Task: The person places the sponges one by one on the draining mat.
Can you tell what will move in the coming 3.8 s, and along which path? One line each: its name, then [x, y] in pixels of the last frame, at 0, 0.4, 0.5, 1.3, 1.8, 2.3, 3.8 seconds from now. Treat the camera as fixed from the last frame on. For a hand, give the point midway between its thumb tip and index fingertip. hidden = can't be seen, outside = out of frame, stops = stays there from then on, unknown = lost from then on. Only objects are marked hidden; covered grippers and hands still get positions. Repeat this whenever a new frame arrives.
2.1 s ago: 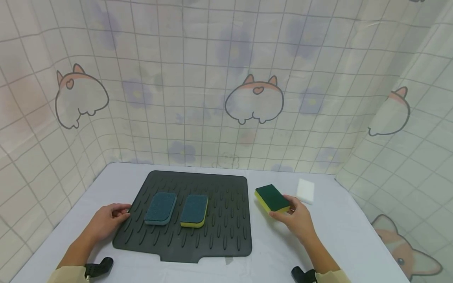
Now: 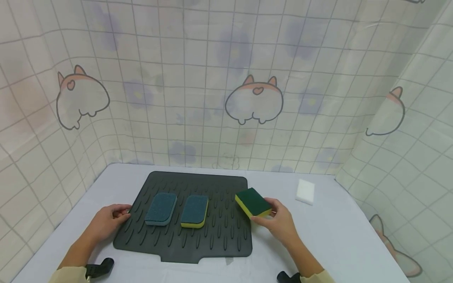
dark green and yellow sponge: [253, 204] [249, 204] [248, 204] [242, 205] [238, 205] [235, 207] [231, 212]

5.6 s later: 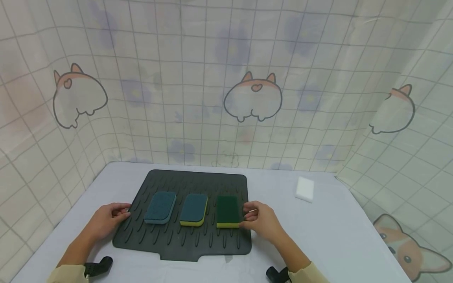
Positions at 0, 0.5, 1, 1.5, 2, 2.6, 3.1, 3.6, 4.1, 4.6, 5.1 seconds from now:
right hand: [241, 212] [255, 203] [264, 195] [275, 187] [285, 183] [293, 182] [296, 183] [299, 187] [303, 190] stops

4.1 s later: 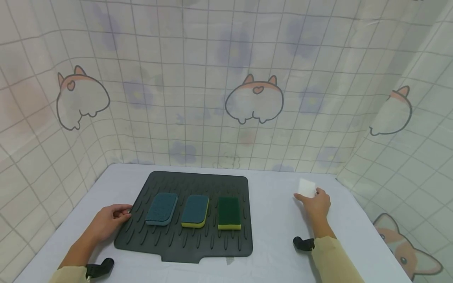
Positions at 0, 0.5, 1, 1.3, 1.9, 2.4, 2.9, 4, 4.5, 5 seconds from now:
white sponge: [306, 190] [306, 190] [306, 190] [306, 190] [307, 190] [307, 190] [307, 191] [297, 195] [285, 196] [275, 196]
right hand: [304, 191] [303, 192] [302, 193] [303, 193] [303, 193] [304, 194] [303, 195] [295, 199] [284, 199] [275, 199]

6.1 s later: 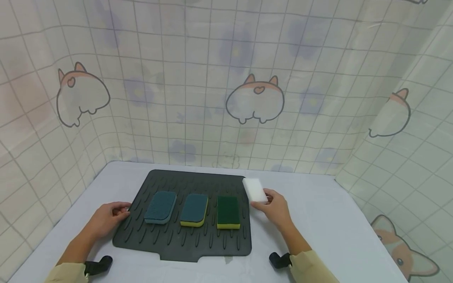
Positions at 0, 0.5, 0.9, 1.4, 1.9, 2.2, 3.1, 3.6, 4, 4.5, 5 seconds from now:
white sponge: [255, 191] [247, 188] [243, 185] [239, 183] [237, 182] [235, 184] [233, 185] stops
right hand: [256, 194] [248, 190] [244, 187] [239, 185] [236, 185] [234, 186] [234, 188] [238, 188] [239, 191] stops

